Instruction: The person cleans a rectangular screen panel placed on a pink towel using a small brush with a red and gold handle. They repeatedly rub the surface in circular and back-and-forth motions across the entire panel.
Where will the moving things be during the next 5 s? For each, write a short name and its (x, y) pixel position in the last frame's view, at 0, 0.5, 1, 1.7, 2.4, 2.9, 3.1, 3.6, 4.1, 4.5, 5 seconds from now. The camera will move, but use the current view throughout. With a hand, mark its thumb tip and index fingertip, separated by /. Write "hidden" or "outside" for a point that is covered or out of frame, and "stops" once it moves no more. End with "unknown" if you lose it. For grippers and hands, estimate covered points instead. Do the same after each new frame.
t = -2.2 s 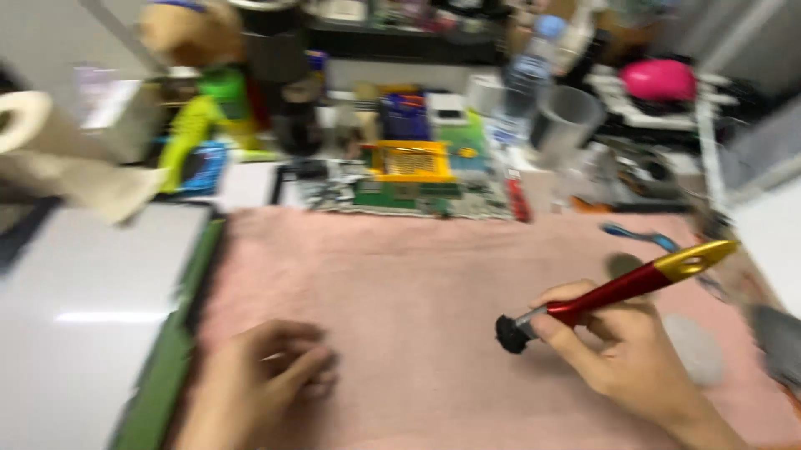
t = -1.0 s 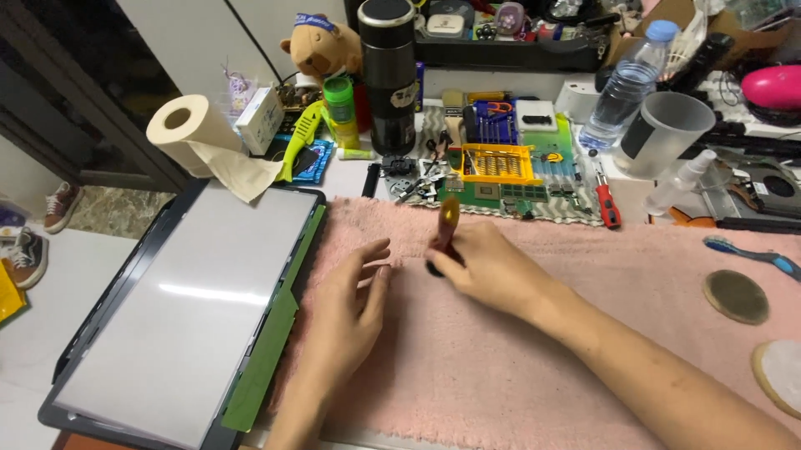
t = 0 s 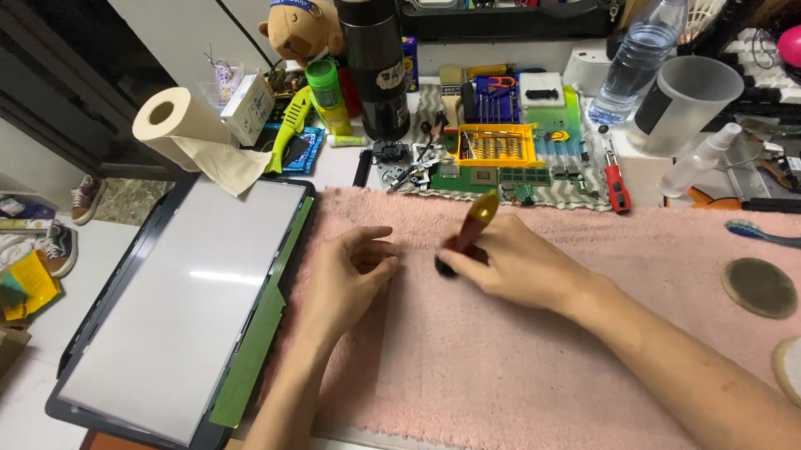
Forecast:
small brush with red and gold handle: (468, 235) (496, 229) (528, 236) (544, 235) (591, 262) (638, 255) (653, 259) (664, 263) (690, 251) (715, 253) (699, 301)
left hand: (396, 264)/(392, 229) (421, 212)/(436, 200) (412, 212)/(429, 196) (419, 215)/(423, 205) (421, 216)/(427, 218) (413, 221)/(419, 222) (412, 222)/(418, 221) (412, 219)/(416, 219) (408, 220)/(412, 219) stops
right hand: (442, 253)/(452, 271) (473, 247)/(493, 262) (496, 264)/(507, 282) (513, 252)/(508, 261) (544, 275)/(533, 279) (590, 272)/(577, 272) (595, 278)/(577, 285) (604, 280)/(583, 275) (636, 282)/(622, 285) (650, 283)/(637, 282) (659, 335)/(636, 343)

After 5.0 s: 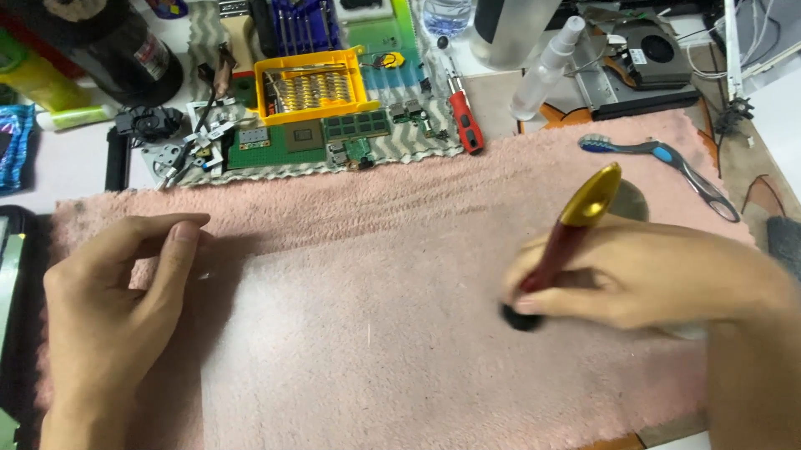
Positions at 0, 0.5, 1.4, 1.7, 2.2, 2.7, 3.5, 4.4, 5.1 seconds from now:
small brush with red and gold handle: (561, 247) (528, 230) (500, 260) (494, 263) (455, 277) (410, 260) (317, 276) (254, 305) (256, 351)
left hand: (186, 227)/(201, 224) (186, 223)/(201, 222) (185, 225)/(196, 228) (182, 223)/(195, 231) (165, 219)/(178, 224) (155, 221)/(172, 226) (149, 225)/(166, 237) (153, 225)/(171, 234) (152, 225)/(172, 234)
right hand: (526, 301)/(508, 306) (495, 284)/(499, 294) (446, 313)/(443, 306) (434, 317)/(434, 311) (382, 320)/(365, 304) (376, 324)/(374, 310) (285, 326)/(275, 312) (225, 379)/(230, 370) (207, 421)/(216, 408)

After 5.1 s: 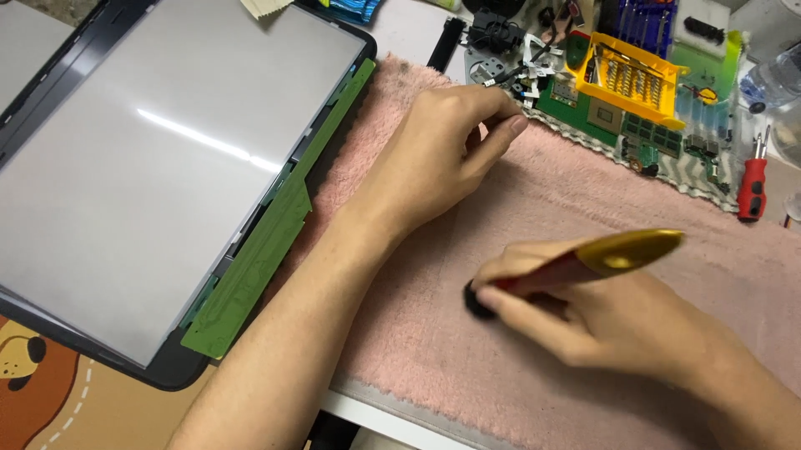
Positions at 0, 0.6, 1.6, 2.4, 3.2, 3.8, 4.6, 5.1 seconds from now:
small brush with red and gold handle: (561, 271) (568, 320) (627, 354) (657, 355) (685, 380) (754, 407) outside outside
left hand: (527, 121)/(518, 136) (524, 124)/(518, 139) (520, 131)/(518, 135) (515, 129)/(514, 133) (511, 126)/(513, 131) (504, 125)/(505, 128) (499, 125)/(500, 131) (504, 127)/(508, 129)
right hand: (483, 300)/(470, 293) (491, 340)/(471, 336) (565, 350)/(550, 362) (602, 343)/(582, 328) (633, 377)/(618, 383) (679, 387)/(646, 373) (756, 403)/(725, 396) (736, 444)/(705, 431)

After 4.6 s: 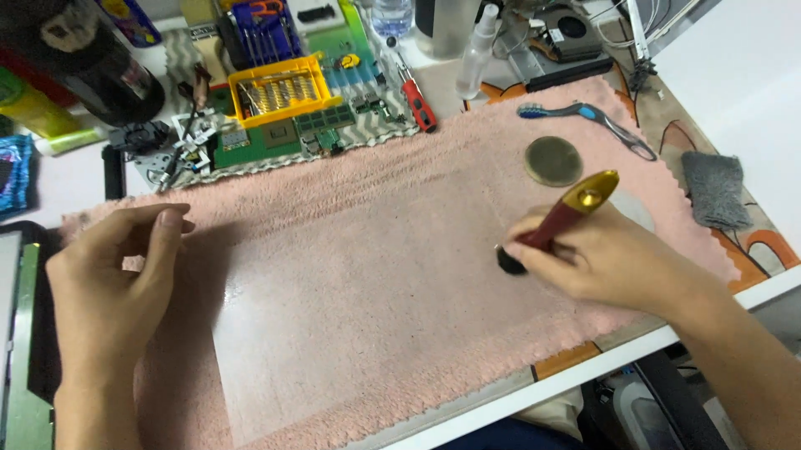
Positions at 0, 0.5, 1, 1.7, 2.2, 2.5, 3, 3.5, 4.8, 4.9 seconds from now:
small brush with red and gold handle: (554, 224) (566, 275) (528, 254) (479, 293) (461, 305) (438, 313) (413, 334) (390, 360) (248, 386) (255, 400)
left hand: (169, 217)/(182, 217) (167, 219)/(180, 214) (171, 220)/(183, 210) (178, 218)/(190, 212) (176, 214)/(189, 210) (174, 214)/(188, 210) (167, 215)/(184, 210) (167, 215)/(182, 216) (150, 220)/(166, 229) (149, 221)/(162, 235)
right hand: (505, 261)/(500, 266) (516, 298)/(509, 299) (489, 286)/(488, 287) (450, 316)/(449, 313) (438, 329)/(461, 344) (418, 335)/(447, 342) (385, 355)/(407, 366) (338, 390)/(323, 384) (223, 415)/(240, 420) (209, 429)/(210, 428)

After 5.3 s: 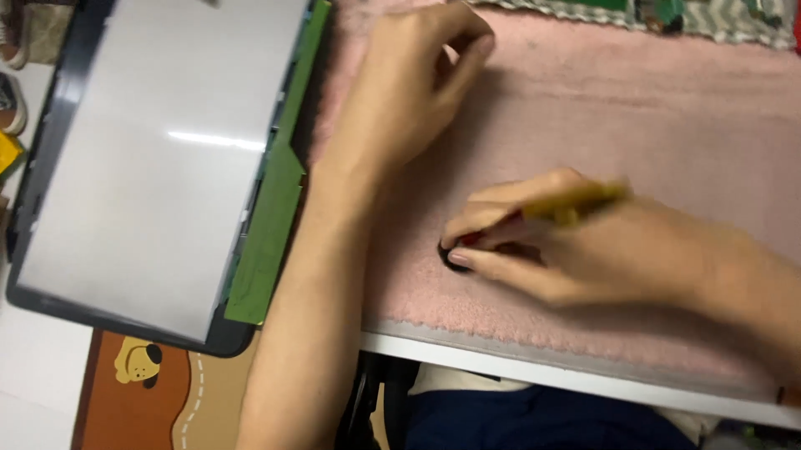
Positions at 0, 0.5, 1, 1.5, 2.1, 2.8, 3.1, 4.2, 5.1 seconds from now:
small brush with red and gold handle: (519, 219) (497, 168) (503, 113) (520, 32) (518, 10) (571, 42) (566, 73) (554, 132) (589, 156)
left hand: (484, 43)/(480, 63) (464, 34)/(420, 68) (462, 11)/(472, 0) (460, 11)/(472, 0) outside outside outside outside outside
right hand: (461, 257)/(458, 250) (472, 205)/(471, 202) (465, 179)/(465, 191) (475, 106)/(478, 119) (478, 86)/(491, 113) (519, 115)/(532, 142) (527, 131)/(561, 157) (522, 162)/(541, 190) (541, 193)/(529, 199)

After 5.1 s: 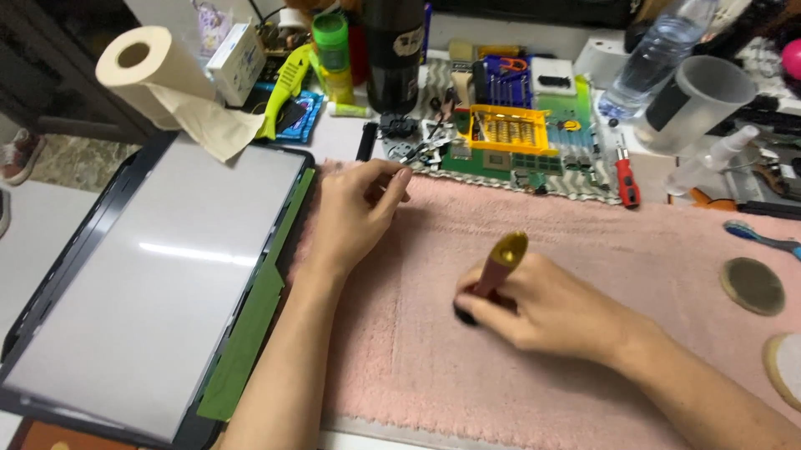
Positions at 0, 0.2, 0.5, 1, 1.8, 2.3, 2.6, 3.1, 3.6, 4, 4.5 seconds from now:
small brush with red and gold handle: (489, 279) (467, 289) (463, 300) (497, 346) (520, 344) (500, 343) (505, 291) (513, 295) (519, 255) (505, 232) (492, 241)
left hand: (411, 172)/(415, 170) (411, 173)/(415, 173) (410, 174)/(415, 171) (422, 222)/(427, 216) (425, 218)/(427, 220) (425, 218)/(427, 220) (423, 219)/(425, 221) (425, 220)/(426, 222) stops
right hand: (460, 304)/(454, 309) (442, 309)/(432, 311) (444, 324)/(429, 324) (458, 363)/(459, 371) (483, 368)/(468, 369) (465, 361)/(453, 360) (473, 332)/(461, 330) (471, 333)/(458, 332) (479, 302)/(465, 293) (467, 282)/(458, 276) (456, 279)/(446, 277)

